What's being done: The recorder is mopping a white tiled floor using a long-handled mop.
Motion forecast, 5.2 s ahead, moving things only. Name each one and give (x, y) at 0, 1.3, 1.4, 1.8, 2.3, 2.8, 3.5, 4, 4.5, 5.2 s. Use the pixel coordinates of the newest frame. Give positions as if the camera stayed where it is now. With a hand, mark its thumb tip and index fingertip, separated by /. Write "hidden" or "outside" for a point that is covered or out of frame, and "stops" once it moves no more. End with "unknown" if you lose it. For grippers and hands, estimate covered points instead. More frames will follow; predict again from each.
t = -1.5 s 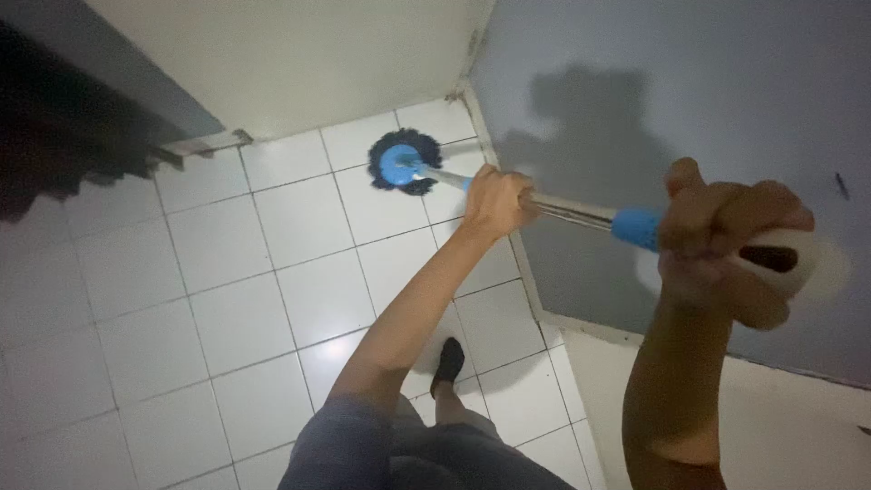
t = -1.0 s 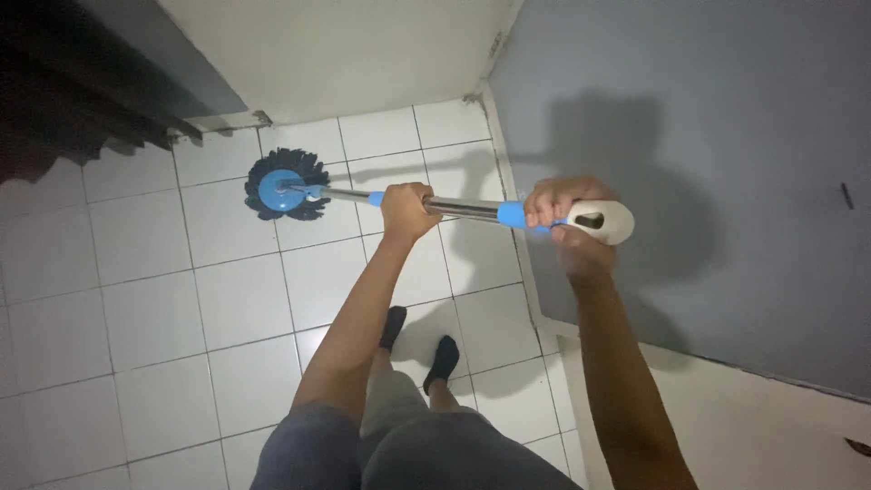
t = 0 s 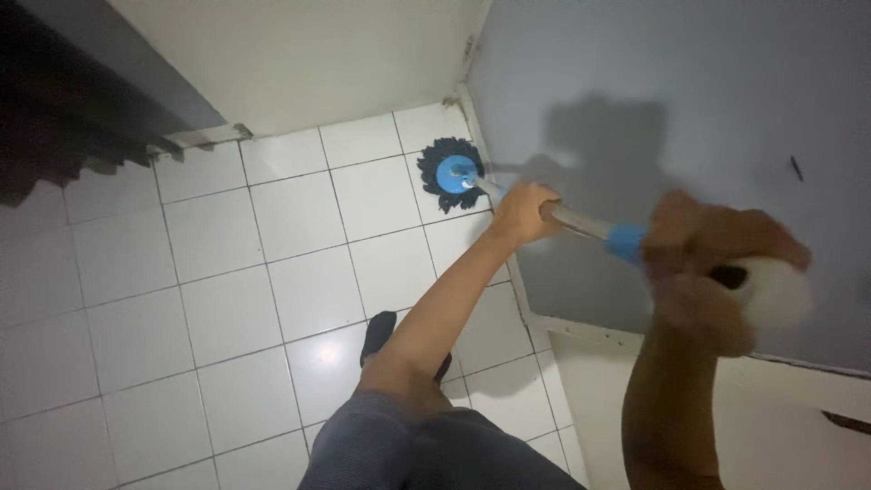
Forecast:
blue and silver spin mop: (563, 215) (514, 235) (552, 241) (601, 261) (515, 281) (359, 324) (577, 401) (599, 424) (478, 418) (529, 425)
left hand: (561, 224)/(555, 210) (523, 236)/(514, 222) (561, 239)/(549, 222) (597, 249)/(577, 240) (521, 271)/(507, 260) (381, 305)/(369, 306) (580, 364)/(569, 344) (585, 374)/(572, 370) (472, 368)/(463, 365) (522, 366)/(512, 369)
right hand: (718, 280)/(734, 279) (728, 246)/(736, 242) (786, 262)/(792, 256) (771, 353)/(787, 344) (791, 299)/(763, 269) (472, 377)/(470, 367) outside outside outside outside

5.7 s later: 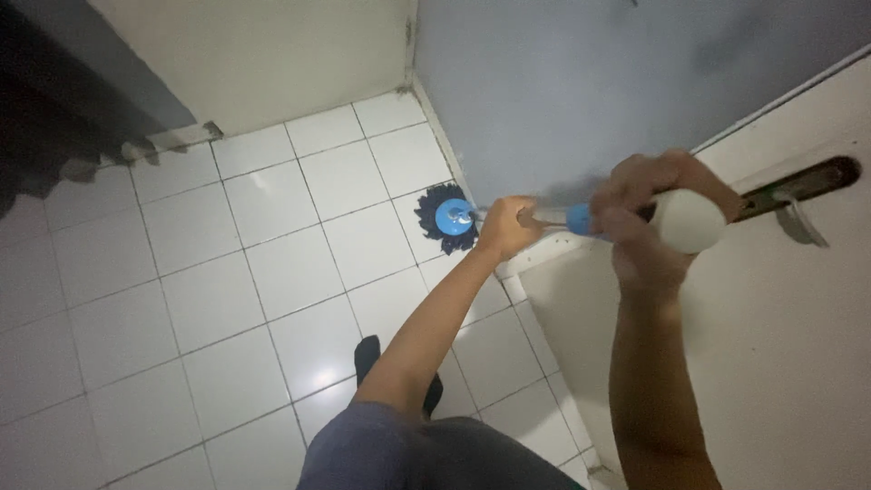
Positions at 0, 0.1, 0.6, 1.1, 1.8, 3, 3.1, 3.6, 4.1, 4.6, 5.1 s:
blue and silver spin mop: (539, 220) (542, 210) (478, 234) (391, 254) (555, 227) (364, 273) (376, 268) (513, 255) (486, 244) (258, 300) (91, 311)
left hand: (543, 222)/(522, 223) (542, 223)/(524, 223) (480, 240)/(476, 239) (394, 254)/(388, 259) (561, 234)/(549, 229) (367, 271)/(361, 273) (388, 269)/(379, 270) (521, 248)/(516, 242) (501, 253)/(494, 243) (297, 281)/(292, 285) (165, 279)/(161, 287)
right hand: (607, 199)/(632, 205) (611, 203)/(649, 200) (677, 180)/(654, 178) (493, 221)/(495, 220) (666, 193)/(687, 201) (464, 243)/(462, 235) (489, 230)/(485, 221) (701, 283)/(665, 252) (632, 230)/(618, 212) (331, 256)/(318, 250) (7, 335)/(40, 323)

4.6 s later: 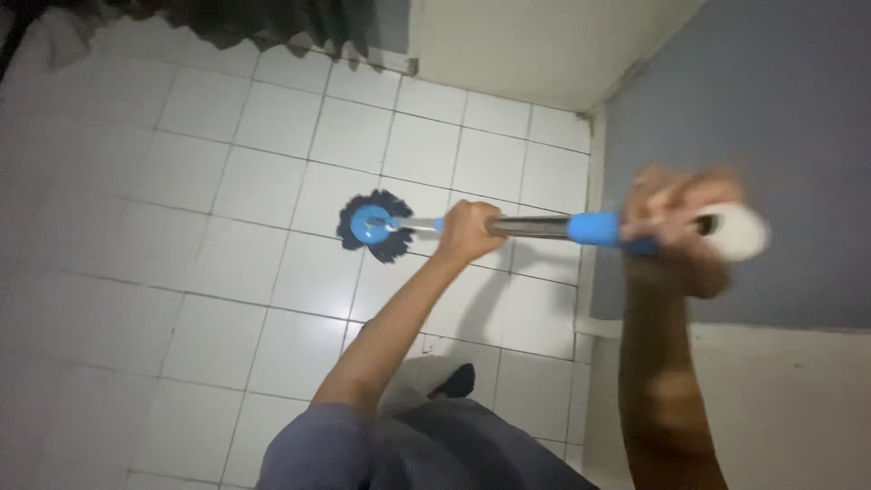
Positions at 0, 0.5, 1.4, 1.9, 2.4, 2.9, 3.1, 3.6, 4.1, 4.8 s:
blue and silver spin mop: (505, 226) (372, 162) (412, 113) (436, 36) (440, 8) outside outside outside outside outside
left hand: (499, 228)/(492, 228) (390, 166)/(384, 171) (443, 132)/(429, 137) (444, 71)/(443, 69) (462, 56)/(459, 44) (420, 32)/(418, 30) (399, 17)/(393, 22) outside outside outside
right hand: (693, 230)/(691, 220) (408, 151)/(423, 155) (413, 90)/(431, 100) outside outside outside outside outside outside outside

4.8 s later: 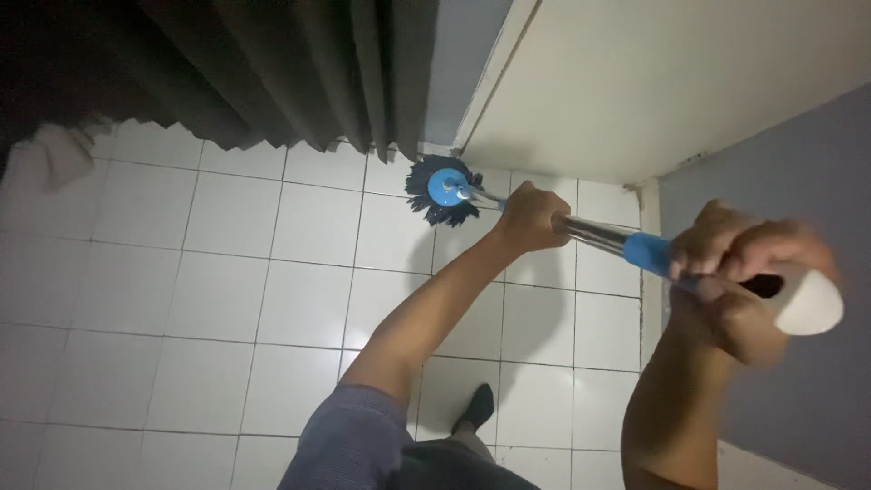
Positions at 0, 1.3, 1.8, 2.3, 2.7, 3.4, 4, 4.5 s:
blue and silver spin mop: (573, 227) (482, 211) (576, 241) (502, 220) (410, 196) (474, 251) (618, 357) (528, 349)
left hand: (565, 230)/(548, 231) (485, 204)/(469, 205) (569, 246)/(556, 240) (497, 223)/(490, 225) (412, 204)/(408, 194) (472, 239)/(465, 237) (609, 334)/(594, 326) (515, 316)/(509, 319)
right hand: (724, 304)/(735, 272) (603, 268)/(603, 240) (670, 297)/(702, 296) (630, 278)/(632, 270) (490, 239)/(493, 226) (591, 324)/(600, 307) outside outside

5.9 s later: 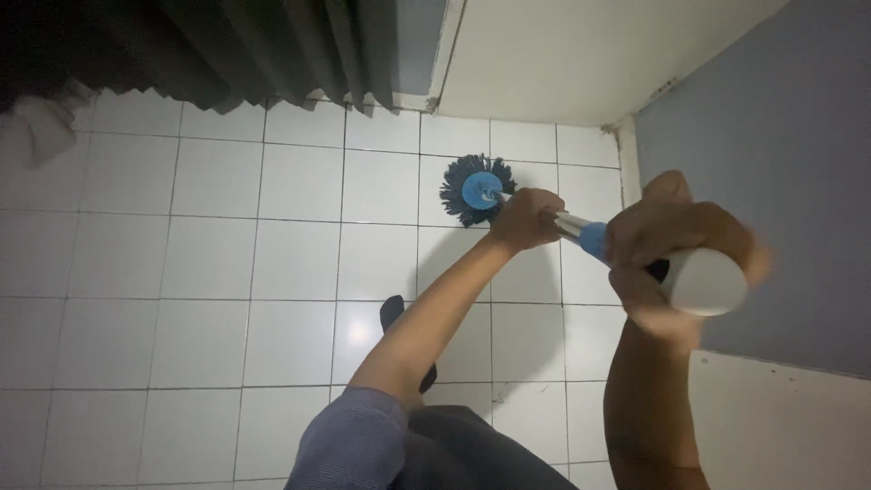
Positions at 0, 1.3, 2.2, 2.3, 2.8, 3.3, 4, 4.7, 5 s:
blue and silver spin mop: (565, 222) (459, 204) (550, 283) (544, 286) (385, 259) (358, 264) (487, 309) (326, 308) (265, 307)
left hand: (564, 227)/(549, 219) (462, 206)/(450, 204) (561, 257)/(529, 266) (540, 263)/(525, 269) (390, 253)/(380, 252) (385, 256)/(378, 254) (520, 293)/(506, 288) (379, 289)/(355, 295) (310, 290)/(295, 290)
right hand: (743, 272)/(753, 235) (614, 196)/(607, 187) (775, 403)/(729, 353) (755, 372)/(747, 344) (493, 304)/(490, 289) (469, 308)/(457, 305) (470, 379)/(486, 403) (427, 405)/(429, 376) (330, 380)/(332, 371)

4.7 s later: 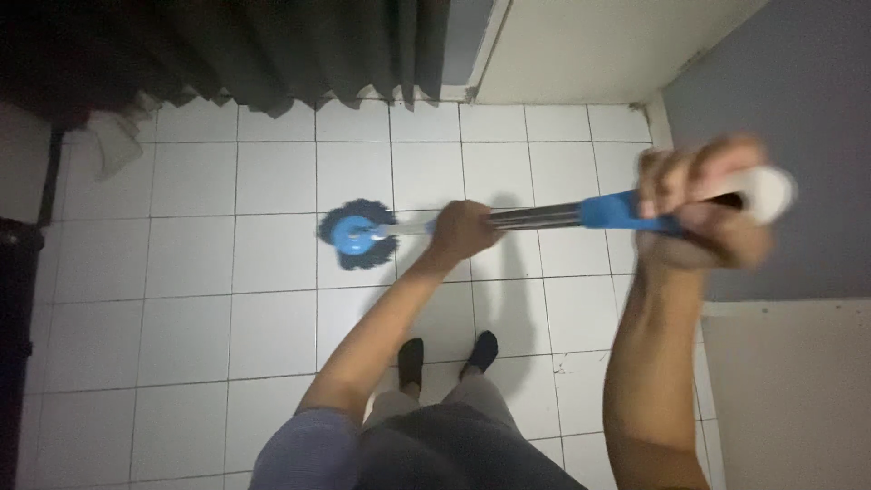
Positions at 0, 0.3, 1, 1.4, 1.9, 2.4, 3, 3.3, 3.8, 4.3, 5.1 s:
blue and silver spin mop: (504, 219) (435, 232) (621, 305) (651, 326) (599, 325) (492, 317) (685, 386) (651, 382) (467, 347) (218, 333) (291, 320)
left hand: (510, 224)/(483, 234) (435, 236)/(422, 237) (615, 289)/(590, 290) (635, 304)/(611, 303) (577, 305)/(562, 314) (471, 300)/(460, 306) (670, 357)/(653, 356) (639, 356)/(628, 346) (476, 324)/(461, 332) (255, 289)/(251, 307) (332, 308)/(319, 310)
right hand: (720, 207)/(708, 193) (575, 239)/(568, 237) (833, 397)/(844, 400) (828, 438)/(815, 420) outside (642, 358)/(637, 351) outside (809, 462)/(845, 488) (693, 421)/(690, 394) (204, 386)/(237, 384) (405, 370)/(396, 352)

